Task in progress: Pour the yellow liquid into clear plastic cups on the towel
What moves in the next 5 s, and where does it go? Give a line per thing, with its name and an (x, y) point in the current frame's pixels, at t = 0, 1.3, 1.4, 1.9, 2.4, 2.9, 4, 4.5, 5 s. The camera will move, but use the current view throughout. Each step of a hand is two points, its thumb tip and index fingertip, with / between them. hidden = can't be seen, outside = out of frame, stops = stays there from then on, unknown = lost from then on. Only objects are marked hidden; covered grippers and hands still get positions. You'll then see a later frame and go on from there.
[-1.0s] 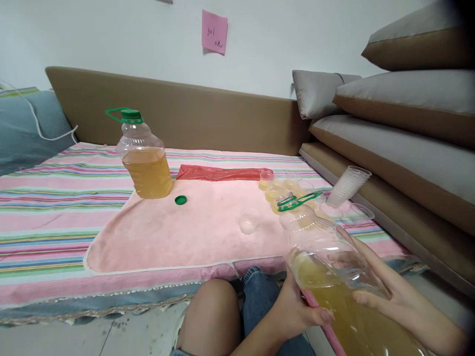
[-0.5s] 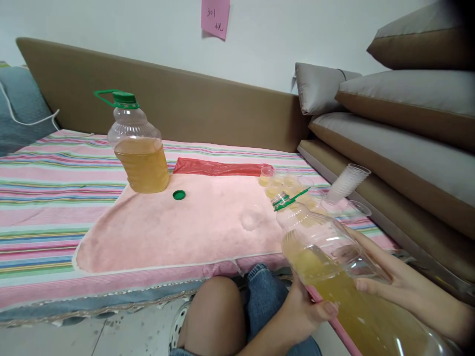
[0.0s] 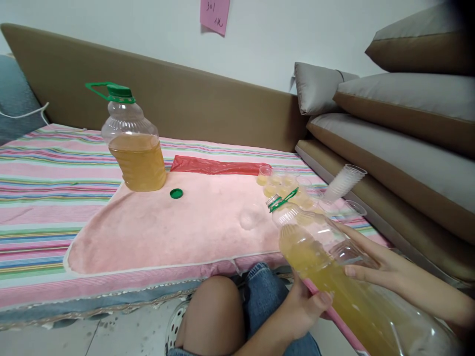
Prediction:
large uncapped plastic bottle of yellow liquid: (347, 283) (346, 278) (346, 278) (343, 275) (340, 274) stops
left hand: (333, 294)/(342, 260) (327, 294)/(336, 270) (326, 293)/(337, 270) (322, 291)/(336, 269) stops
right hand: (339, 261)/(324, 219) (331, 257)/(313, 219) (330, 256)/(313, 218) (327, 254)/(312, 218) (327, 252)/(313, 217) (328, 251)/(316, 217) (328, 251)/(318, 216) (326, 250)/(315, 216) (326, 251)/(314, 217)

